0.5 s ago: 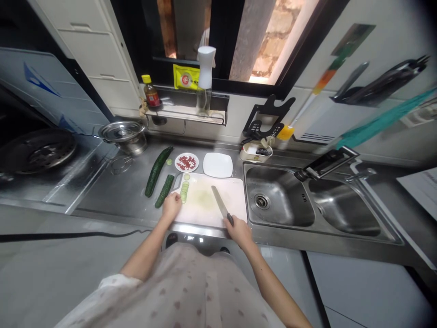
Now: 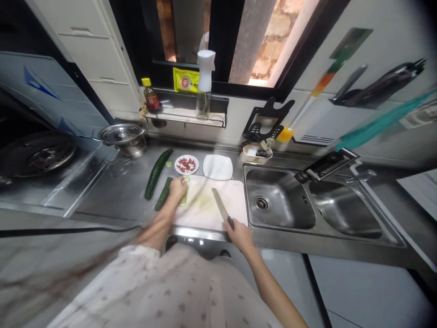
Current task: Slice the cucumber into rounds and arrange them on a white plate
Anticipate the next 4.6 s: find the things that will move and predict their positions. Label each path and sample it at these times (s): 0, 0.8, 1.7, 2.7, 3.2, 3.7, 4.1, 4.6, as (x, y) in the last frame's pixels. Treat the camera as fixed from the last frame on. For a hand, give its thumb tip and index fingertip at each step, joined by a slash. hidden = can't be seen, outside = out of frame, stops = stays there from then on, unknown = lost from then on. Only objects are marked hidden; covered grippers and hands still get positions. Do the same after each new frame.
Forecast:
kitchen knife with black handle: (223, 209) (223, 209) (216, 213) (216, 213) stops
round cucumber slice: (186, 179) (196, 187) (202, 194) stops
left hand: (184, 183)/(184, 179) (194, 184)/(195, 183) (198, 191)/(200, 189) stops

